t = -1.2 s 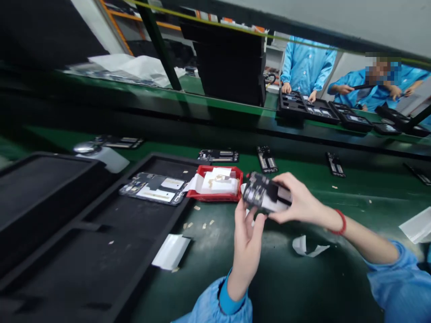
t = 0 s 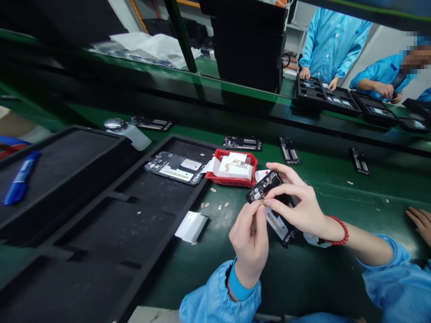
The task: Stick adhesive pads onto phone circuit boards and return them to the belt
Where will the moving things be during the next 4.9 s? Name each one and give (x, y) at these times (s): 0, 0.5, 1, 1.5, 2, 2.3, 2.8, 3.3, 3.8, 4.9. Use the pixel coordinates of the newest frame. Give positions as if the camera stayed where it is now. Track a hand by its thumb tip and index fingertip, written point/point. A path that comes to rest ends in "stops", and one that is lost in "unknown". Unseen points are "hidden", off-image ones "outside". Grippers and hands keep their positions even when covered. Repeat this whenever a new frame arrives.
black phone with exposed circuit board: (273, 207) (275, 215) (265, 229) (274, 232) (275, 233) (275, 232) (275, 234) (278, 237) hidden (288, 250)
curled white adhesive pad sheet: (316, 240) (316, 240) (316, 240) (316, 240) (316, 240) (316, 240) (316, 240) (316, 240) (316, 240) (315, 258)
left hand: (261, 210)/(265, 203) (253, 207)/(257, 201) (250, 199)/(243, 185) (262, 209)/(250, 196) (261, 216)/(247, 199) (262, 216)/(248, 202) (262, 214)/(246, 200) (265, 213)/(252, 194) unknown
right hand: (265, 201)/(265, 205) (269, 186)/(273, 192) (242, 154)/(244, 159) (277, 214)/(280, 220) (273, 215)/(276, 224) (272, 214)/(275, 224) (281, 218)/(277, 223) (274, 209)/(286, 210) (327, 231)/(314, 214) (307, 228)/(303, 218)

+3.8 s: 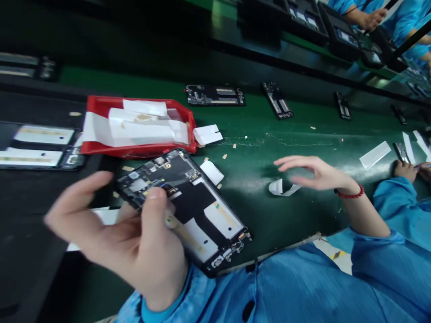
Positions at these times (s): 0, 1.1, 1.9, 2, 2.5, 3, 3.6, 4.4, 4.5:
black phone with exposed circuit board: hidden (251, 215) (240, 193) (240, 193) (241, 194) (240, 203) (237, 206) (239, 210) (238, 214)
curled white adhesive pad sheet: (284, 188) (277, 217) (272, 215) (272, 216) (272, 217) (265, 200) stops
right hand: (289, 184)/(275, 170) (264, 191)/(256, 181) (261, 183)/(261, 189) (261, 184)/(261, 190) (267, 182)/(262, 189) (258, 172)/(258, 178) (233, 149)/(227, 148) (210, 187)/(221, 196) (217, 189)/(231, 195)

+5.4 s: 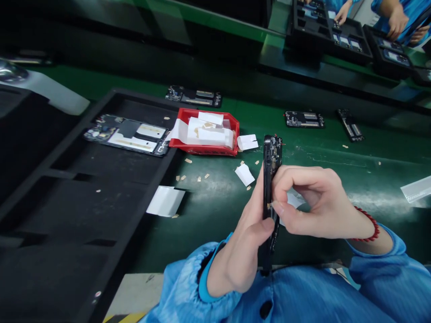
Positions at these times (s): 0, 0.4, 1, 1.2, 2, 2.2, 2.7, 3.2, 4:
black phone with exposed circuit board: (271, 205) (270, 201) (261, 190) (258, 196) (253, 203) (259, 184) (314, 94) (310, 109) (310, 109)
black phone with exposed circuit board: (304, 119) (304, 119) (304, 119) (304, 119) (304, 119) (304, 119) (304, 119) (364, 100) (229, 179)
left hand: (267, 203)/(278, 172) (268, 194)/(274, 158) (254, 194)/(270, 164) (253, 203)/(268, 165) (216, 205)/(242, 184) (226, 182)/(240, 170) (238, 164)/(226, 145) (253, 168)/(250, 160) (239, 176)/(236, 172)
right hand: (274, 208)/(289, 219) (271, 204)/(287, 216) (275, 201)/(278, 203) (260, 203)/(257, 208) (282, 205)/(285, 170) (276, 218)/(271, 172) (293, 106)/(293, 104) (329, 105)/(331, 99) (244, 162)/(244, 163)

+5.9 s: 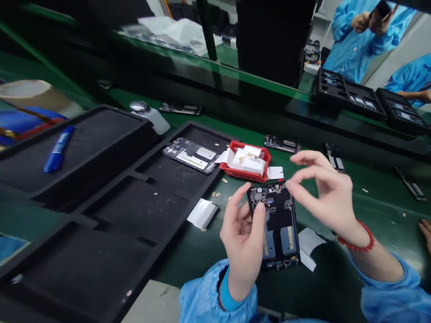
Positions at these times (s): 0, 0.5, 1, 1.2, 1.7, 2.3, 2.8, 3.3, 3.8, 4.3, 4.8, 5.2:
black phone with exposed circuit board: (275, 225) (279, 226) (280, 224) (280, 223) (275, 220) (273, 213) (246, 225) (273, 229) (279, 241) stops
curled white adhesive pad sheet: (310, 248) (310, 248) (310, 248) (310, 248) (310, 248) (310, 248) (305, 251) (315, 240) (314, 249) (311, 249) (308, 246) (311, 244)
left hand: (262, 201)/(250, 185) (269, 209)/(255, 192) (268, 210)/(253, 192) (270, 210)/(254, 192) (268, 205)/(250, 190) (276, 201)/(256, 175) (249, 205)/(255, 203) (297, 229)/(291, 212) (299, 227)/(300, 228) stops
right hand: (282, 179)/(284, 184) (281, 212)/(287, 220) (281, 209)/(284, 219) (280, 208)/(284, 219) (287, 213)/(282, 218) (285, 188)/(289, 182) (309, 254)/(292, 256) (312, 229)/(307, 231) (312, 224)/(309, 226) (312, 231)/(306, 235) (305, 222)/(304, 223) (307, 226)/(302, 228)

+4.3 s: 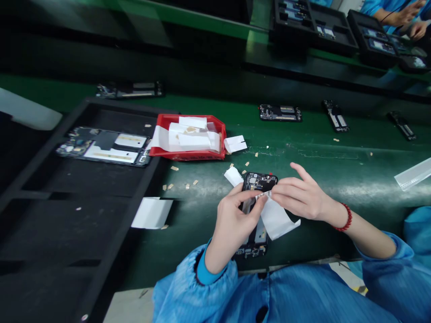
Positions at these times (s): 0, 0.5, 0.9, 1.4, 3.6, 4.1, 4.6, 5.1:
black phone with exposed circuit board: (255, 214) (250, 213) (251, 214) (248, 208) (251, 215) (252, 214) (245, 207) (240, 210)
curled white adhesive pad sheet: (277, 217) (272, 216) (273, 214) (286, 203) stops
left hand: (264, 196)/(266, 196) (261, 195)/(263, 196) (263, 196)/(265, 198) (250, 194)/(256, 185) (263, 215)/(262, 163) unknown
right hand: (279, 198)/(273, 204) (271, 191)/(270, 192) (273, 194)/(269, 197) (267, 179)/(266, 188) (255, 224)/(267, 231) (258, 223)/(268, 232) (256, 214)/(265, 217) (250, 224)/(249, 232)

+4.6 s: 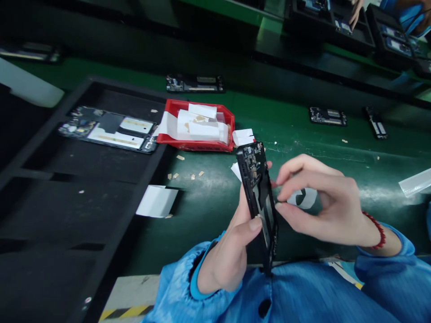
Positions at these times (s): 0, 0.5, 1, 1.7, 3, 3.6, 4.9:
black phone with exposed circuit board: (259, 203) (255, 206) (254, 206) (257, 200) (254, 222) (300, 101) (314, 104)
left hand: (263, 207)/(270, 167) (260, 209)/(268, 167) (260, 212)/(269, 171) (257, 228)/(269, 171) (224, 204)/(251, 181) (239, 157)/(234, 145) unknown
right hand: (273, 211)/(283, 215) (268, 221)/(268, 229) (262, 221)/(265, 229) (267, 224)/(259, 230) (284, 235)/(289, 173) (301, 106)/(302, 103) unknown

